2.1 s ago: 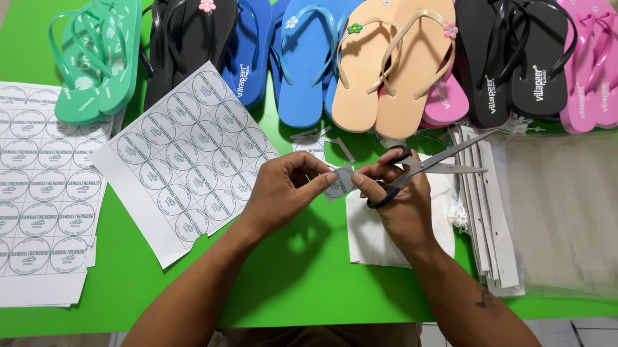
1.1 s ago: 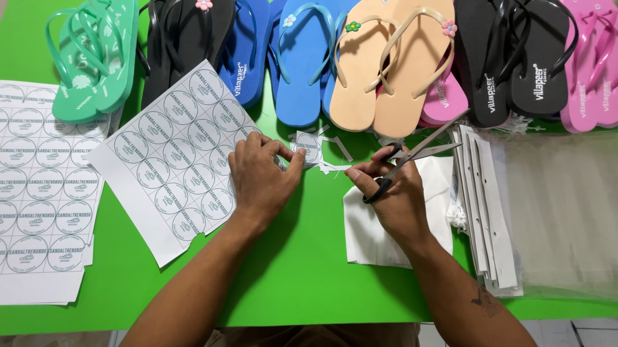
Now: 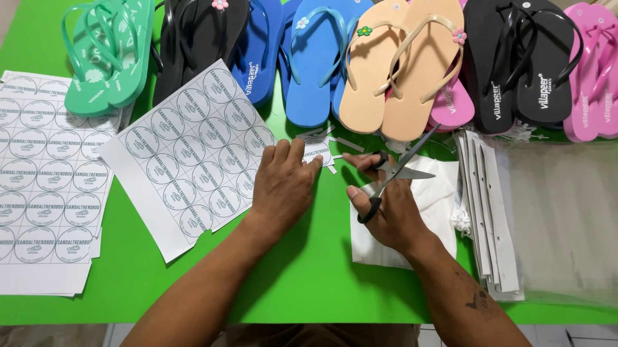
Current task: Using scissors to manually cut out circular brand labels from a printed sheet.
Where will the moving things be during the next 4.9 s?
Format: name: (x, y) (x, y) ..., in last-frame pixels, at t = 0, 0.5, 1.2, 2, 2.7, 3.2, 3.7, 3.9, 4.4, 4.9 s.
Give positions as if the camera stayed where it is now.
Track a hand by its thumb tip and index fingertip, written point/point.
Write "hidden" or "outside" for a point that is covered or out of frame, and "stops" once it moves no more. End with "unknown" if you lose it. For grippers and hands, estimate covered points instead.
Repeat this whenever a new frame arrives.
black-handled scissors: (396, 171) (398, 171) (417, 164) (395, 185) (458, 142) (441, 132) (442, 139) (415, 154) (344, 192) (341, 190)
printed label sheet with a notched edge: (192, 154) (192, 154) (212, 161) (279, 195) (353, 102) (335, 112) (305, 101) (256, 83) (208, 84) (243, 90)
thin white paper scrap: (339, 156) (349, 159) (360, 159) stops
left hand: (305, 164)/(317, 162) (301, 158)/(313, 145) (189, 111)/(175, 92) (258, 138)/(267, 136) (379, 234)/(347, 220) (345, 185)/(340, 186) (339, 172)/(338, 175) (312, 148)/(314, 150) (289, 132)/(281, 126) (315, 152)/(301, 136)
right hand: (347, 186)/(357, 176) (353, 183)/(359, 174) (368, 173)/(374, 168) (332, 202)/(358, 176) (409, 147)/(435, 151) (400, 148)/(425, 145) (407, 146)/(413, 148) (386, 164)/(364, 173) (340, 219)/(343, 240) (338, 220)/(342, 243)

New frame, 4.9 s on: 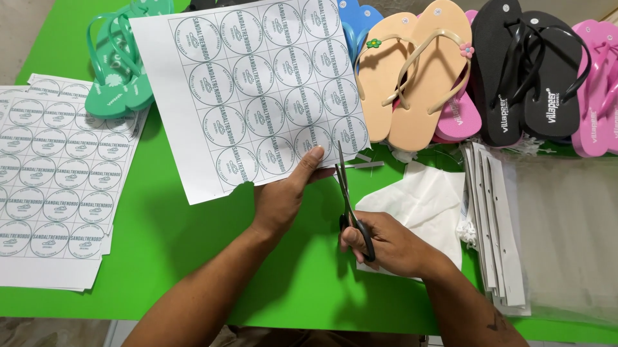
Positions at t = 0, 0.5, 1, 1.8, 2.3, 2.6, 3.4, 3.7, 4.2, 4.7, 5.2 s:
printed label sheet with a notched edge: (255, 96) (256, 99) (256, 100) (254, 100) (253, 100) (257, 104) (260, 107) (260, 108) (258, 107) (266, 109) (265, 108)
left hand: (322, 158)/(309, 142) (323, 157)/(317, 143) (323, 151)/(314, 134) (321, 150)/(313, 132) (320, 151)/(310, 133) (315, 150)/(305, 135) (321, 158)/(304, 136) (315, 153)/(297, 130) (317, 155)/(299, 132) (325, 157)/(307, 132) (326, 159)/(308, 133)

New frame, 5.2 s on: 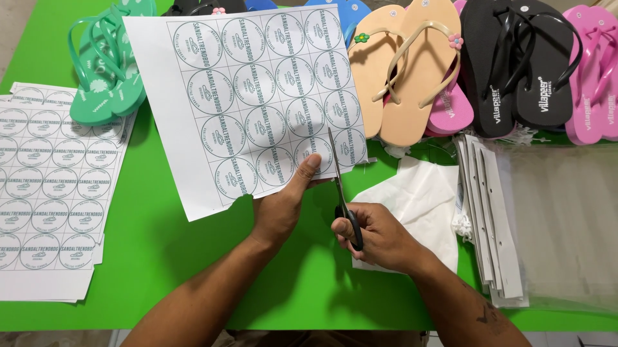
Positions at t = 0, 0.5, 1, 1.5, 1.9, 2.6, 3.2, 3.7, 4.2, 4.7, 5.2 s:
black-handled scissors: (340, 183) (346, 181) (344, 181) (345, 181) (352, 178) (351, 175) (358, 173) (358, 172) (359, 172) (367, 169) (367, 169)
printed label sheet with a notched edge: (251, 109) (262, 108) (262, 109) (263, 109) (275, 113) (274, 112) (286, 115) (286, 115) (289, 115) (298, 120) (298, 120)
left hand: (315, 158)/(297, 132) (320, 163)/(300, 136) (321, 161)/(304, 137) (326, 164)/(299, 136) (335, 169)/(306, 141) (337, 178)/(315, 153) (339, 178)/(320, 156) (340, 179)/(321, 154) (341, 175)/(318, 148) (356, 182)/(329, 148) (353, 181)/(329, 150)
right hand: (332, 216)/(339, 240) (336, 213)/(340, 236) (337, 212)/(341, 237) (335, 212)/(340, 236) (342, 209)/(345, 234) (341, 207)/(345, 233) (349, 205)/(351, 229) (348, 203)/(351, 228) (349, 203)/(352, 229) (356, 197)/(355, 224) (356, 198)/(356, 224)

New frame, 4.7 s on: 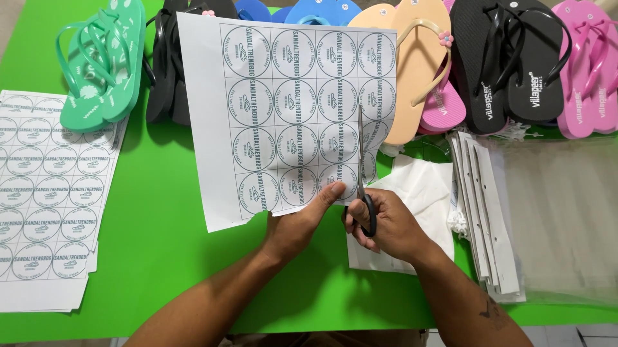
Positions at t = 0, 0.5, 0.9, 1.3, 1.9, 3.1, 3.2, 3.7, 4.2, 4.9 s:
black-handled scissors: (360, 169) (360, 169) (372, 163) (375, 157) (362, 165) (379, 200) stops
printed label sheet with a notched edge: (290, 121) (289, 121) (307, 110) (317, 101) (298, 117) (294, 140) stops
left hand: (349, 182)/(322, 148) (346, 182)/(322, 151) (313, 182)/(296, 158) (151, 108)/(241, 78) (265, 130)/(251, 116) (265, 117)/(254, 140) (265, 116)/(254, 140) (266, 116)/(255, 140) stops
right hand: (350, 198)/(350, 224) (350, 198)/(351, 224) (355, 193)/(358, 218) (360, 188)/(366, 212) (355, 198)/(370, 214) (359, 198)/(356, 215) stops

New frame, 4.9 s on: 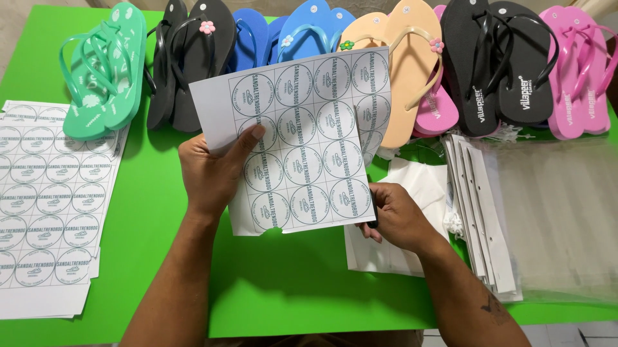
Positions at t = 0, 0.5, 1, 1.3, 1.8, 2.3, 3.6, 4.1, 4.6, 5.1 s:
printed label sheet with a notched edge: (290, 145) (295, 151) (295, 151) (294, 151) (298, 156) (299, 156) (299, 163) stops
left hand: (266, 120)/(256, 143) (266, 122)/(258, 143) (267, 123)/(259, 143) (269, 122)/(261, 143) (273, 125)/(267, 143) (274, 126)/(267, 142) (271, 134)/(266, 142) (273, 136)/(269, 143) stops
right hand: (353, 201)/(354, 220) (358, 201)/(357, 214) (356, 200)/(357, 215) (357, 200)/(358, 214) (358, 196)/(363, 213) (361, 196)/(360, 211) (362, 193)/(362, 210) (357, 189)/(355, 204) (361, 194)/(356, 208) (362, 194)/(359, 208)

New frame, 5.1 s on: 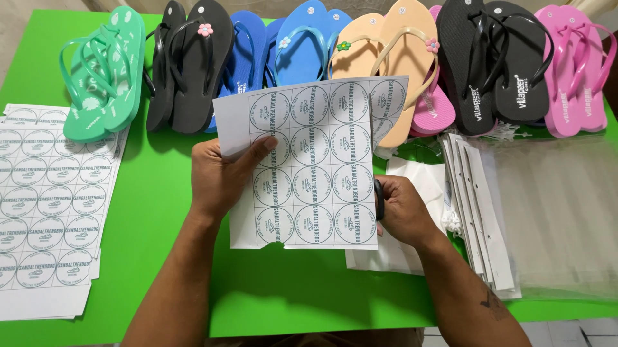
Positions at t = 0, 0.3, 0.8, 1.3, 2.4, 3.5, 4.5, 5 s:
black-handled scissors: (379, 193) (380, 193) (380, 193) (381, 190) (381, 186) (434, 139) (415, 142) (395, 164)
printed label sheet with a notched edge: (299, 164) (300, 167) (301, 167) (302, 170) (304, 175) (208, 171) (178, 191) (178, 191)
strip of printed labels: hidden hidden hidden hidden (396, 113) (353, 133) (356, 132) (316, 161)
left hand: (274, 135)/(271, 144) (279, 137)/(275, 146) (279, 138)/(275, 147) (281, 139)/(276, 151) (284, 142)/(280, 156) (186, 156)/(166, 156) (284, 151)/(276, 147) (318, 165)/(313, 169)
right hand: (361, 193)/(357, 207) (360, 193)/(358, 206) (362, 191)/(362, 208) (363, 188)/(362, 206) (364, 184)/(367, 205) (391, 149)/(384, 166) (364, 165)/(392, 152) (346, 196)/(367, 172)

